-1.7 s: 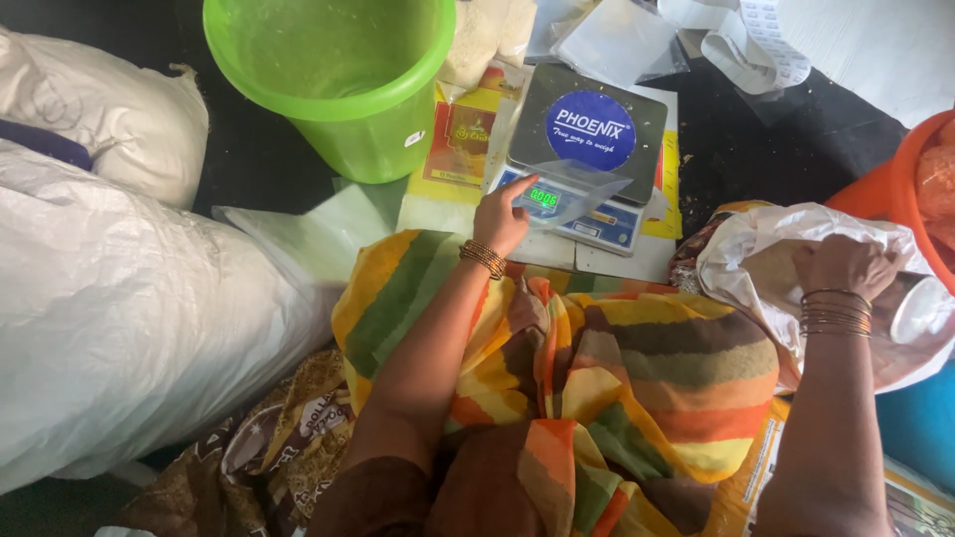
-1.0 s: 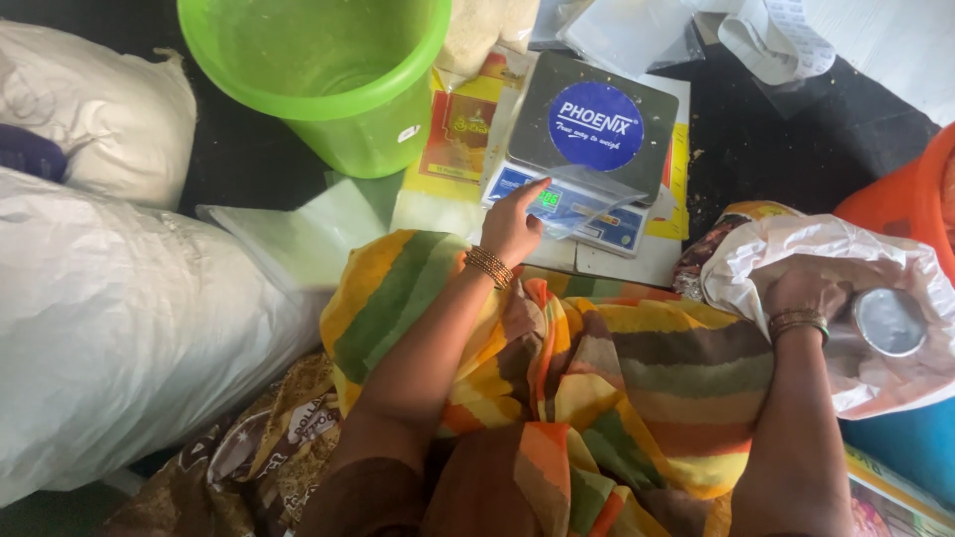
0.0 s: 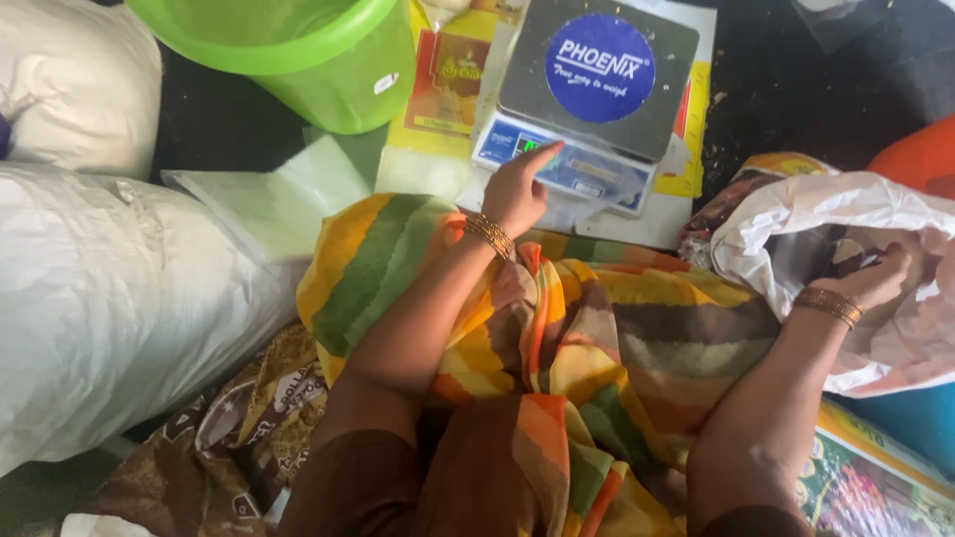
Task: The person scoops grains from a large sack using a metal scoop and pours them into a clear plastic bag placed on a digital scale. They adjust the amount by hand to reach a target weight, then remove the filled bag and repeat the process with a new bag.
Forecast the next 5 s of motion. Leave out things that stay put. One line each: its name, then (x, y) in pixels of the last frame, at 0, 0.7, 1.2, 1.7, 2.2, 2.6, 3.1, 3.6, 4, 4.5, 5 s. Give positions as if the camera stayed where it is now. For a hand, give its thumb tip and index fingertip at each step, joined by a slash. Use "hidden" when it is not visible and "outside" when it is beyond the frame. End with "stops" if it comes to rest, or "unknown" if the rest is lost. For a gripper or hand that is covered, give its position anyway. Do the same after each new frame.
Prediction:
clear plastic bag: (575, 182) (573, 182) (565, 205) (513, 220) (498, 223) (487, 224) (495, 230) (494, 226) (495, 227) (493, 229) (487, 229)
steel scoop mug: (836, 261) (884, 271) (805, 265) (592, 253) (563, 225) (653, 232) (730, 267) (778, 288) (811, 283) (840, 283) (533, 280)
left hand: (535, 183)/(562, 141) (538, 184)/(558, 138) (542, 216)/(573, 168) (559, 244)/(583, 198) (553, 235)/(569, 184) (540, 224)/(562, 182) (552, 232)/(582, 201) (550, 233)/(581, 196) (546, 230)/(573, 191) (548, 229)/(572, 189) (554, 240)/(572, 183)
right hand: (906, 241)/(892, 236) outside/(940, 309) (930, 309)/(905, 310) (678, 233)/(696, 246) (593, 210)/(624, 223) (737, 232)/(747, 237) (817, 270)/(827, 275) (790, 244)/(791, 255) (894, 309)/(879, 308) outside (627, 247)/(658, 233)

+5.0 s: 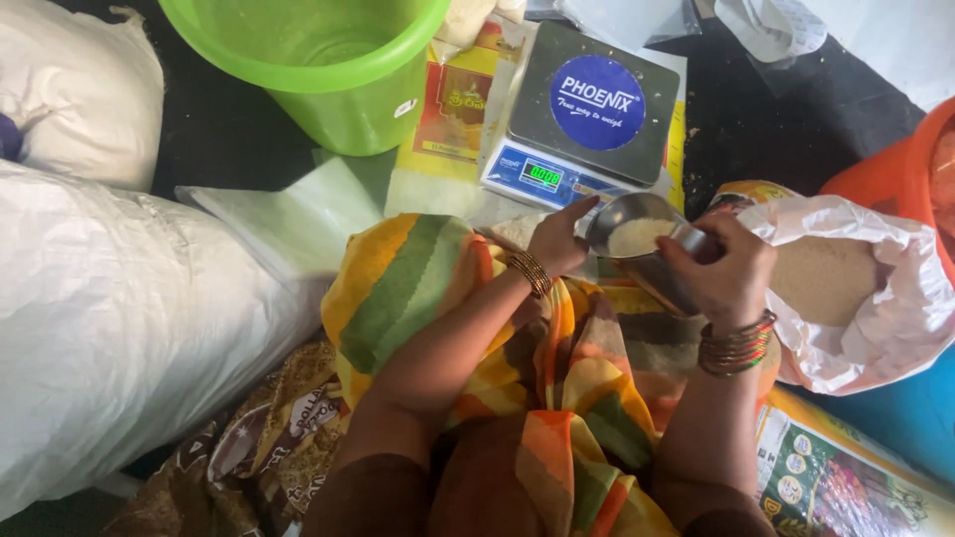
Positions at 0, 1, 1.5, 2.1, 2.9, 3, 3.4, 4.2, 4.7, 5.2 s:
clear plastic bag: (519, 233) (524, 232) (526, 227) (528, 224) (577, 236) (578, 234) (585, 239) (590, 232) (575, 237) (576, 234)
steel scoop mug: (649, 246) (845, 264) (861, 279) (786, 273) (801, 270) (746, 258) (674, 235) (692, 226) (809, 265) (818, 254)
open white grain sack: (839, 291) (839, 291) (839, 291) (839, 291) (839, 291) (839, 291) (839, 291) (839, 291) (839, 291) (818, 296)
left hand: (583, 242)/(601, 190) (577, 241)/(596, 201) (574, 231)/(596, 194) (578, 230)/(600, 196) (576, 231)/(599, 191) (574, 232)/(597, 193) (577, 235)/(595, 193) (575, 230)/(594, 195) (567, 233)/(587, 197) (564, 229)/(584, 195)
right hand: (668, 241)/(694, 229) (848, 290)/(871, 283) (862, 301)/(887, 293) (798, 265)/(810, 265) (848, 288)/(869, 289) (792, 269)/(814, 267) (643, 255)/(672, 245) (652, 248)/(679, 238) (872, 300)/(888, 306) (766, 289)/(824, 274)

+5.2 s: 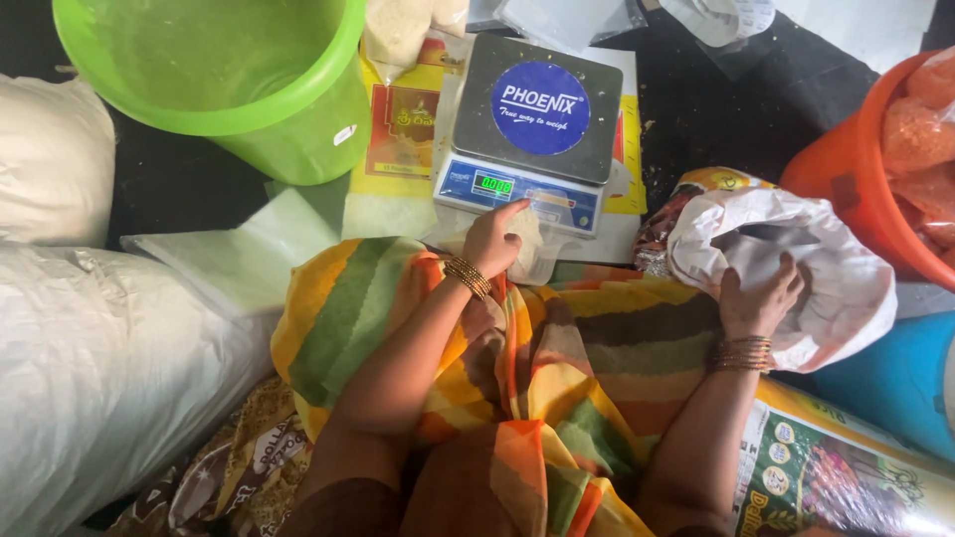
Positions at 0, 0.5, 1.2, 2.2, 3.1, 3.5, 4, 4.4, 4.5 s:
clear plastic bag: (525, 239) (530, 237) (539, 231) (597, 106) (589, 109) (586, 114) (606, 90) stops
open white grain sack: (783, 276) (783, 243) (798, 253) stops
left hand: (513, 235)/(528, 198) (517, 238)/(532, 199) (519, 228)/(534, 190) (575, 83)/(592, 38) (578, 123)/(571, 80) (569, 106)/(569, 103) (571, 68)/(573, 64) stops
right hand: (731, 273)/(786, 253) (690, 169)/(739, 152) (570, 254)/(551, 228) (665, 89)/(671, 98) (611, 127)/(618, 103) (612, 126)/(614, 133) (663, 95)/(661, 91) (669, 98)/(670, 92) (668, 98)/(670, 93)

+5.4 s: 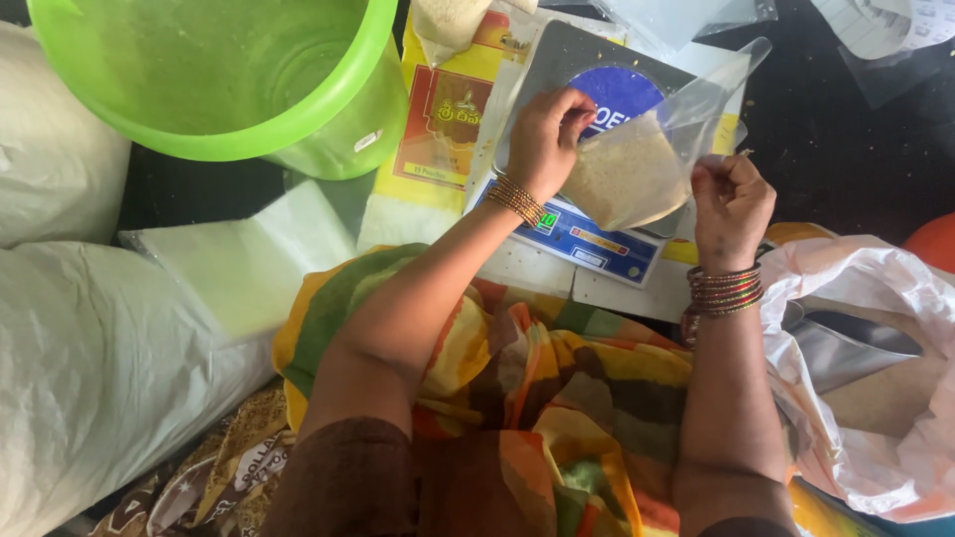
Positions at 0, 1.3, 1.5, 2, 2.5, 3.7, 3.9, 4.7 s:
left hand: (586, 115)/(588, 113) (574, 207)/(545, 131) (563, 176)/(534, 108) (519, 255)/(515, 208) (505, 271)/(495, 249) (504, 277)/(499, 256) (506, 275)/(500, 259) (519, 263)/(512, 246)
right hand: (699, 169)/(701, 170) (700, 174)/(701, 156) (824, 200)/(827, 188) (924, 337)/(901, 356) outside/(952, 355) outside outside/(948, 341) (915, 35)/(872, 49)

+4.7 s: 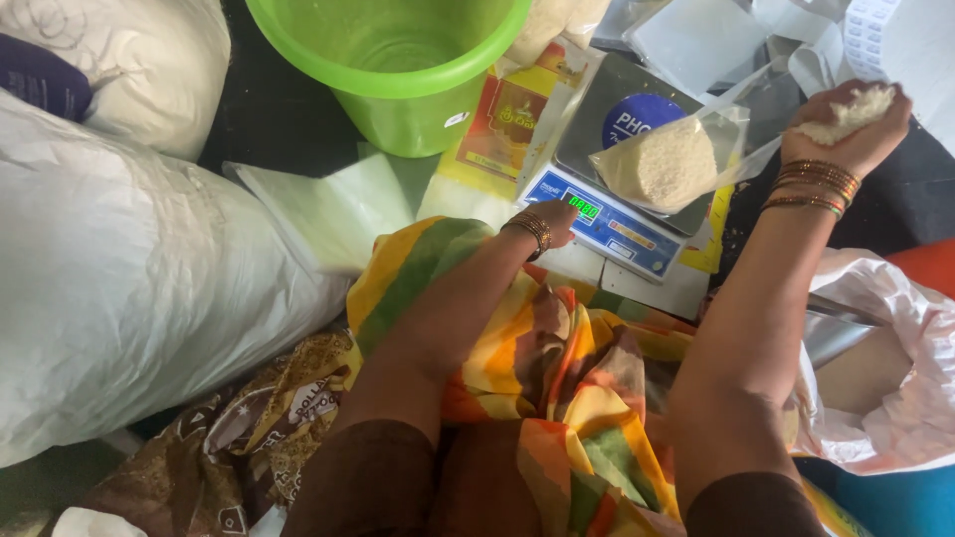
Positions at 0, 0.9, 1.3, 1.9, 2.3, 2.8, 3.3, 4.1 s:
steel scoop mug: (836, 331) (833, 323) (832, 319) (873, 387) stops
left hand: (572, 237)/(566, 224) (570, 233)/(566, 214) (560, 236)/(555, 218) (558, 236)/(553, 218) (561, 235)/(555, 220) (557, 237)/(551, 222) (568, 221)/(563, 207) (578, 209)/(571, 197)
right hand: (906, 80)/(881, 85) (949, 232)/(922, 242) (793, 313)/(788, 311) (850, 304)/(866, 308) (760, 268)/(775, 252) (816, 277)/(794, 273) (904, 309)/(895, 303) (927, 63)/(885, 69)

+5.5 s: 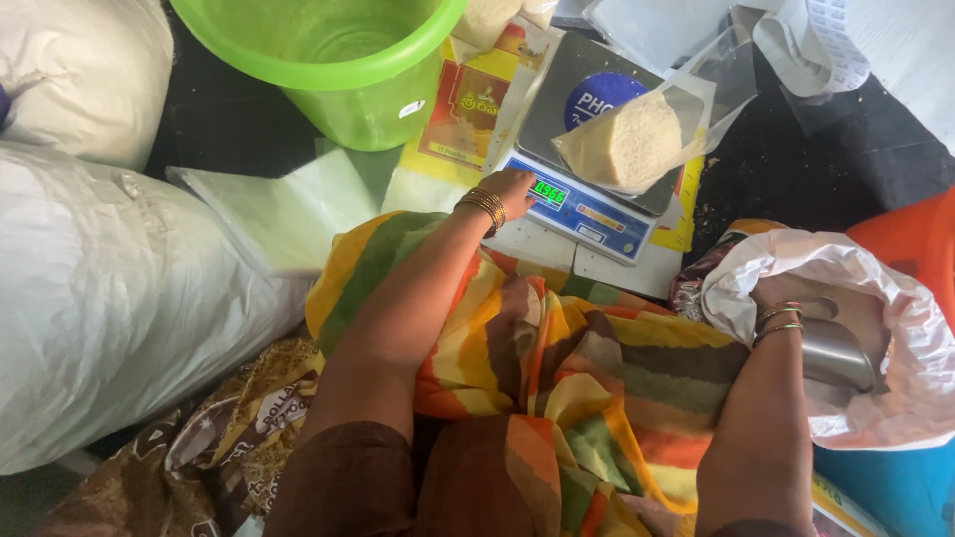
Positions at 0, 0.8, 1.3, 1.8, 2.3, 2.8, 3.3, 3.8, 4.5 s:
right hand: (731, 252)/(739, 239) (842, 277)/(831, 279) (896, 186)/(879, 199) (864, 23)/(836, 37) (887, 91)/(867, 99) (868, 268)/(852, 279) (731, 270)/(732, 268) (730, 279)/(734, 280) (805, 283)/(806, 274)

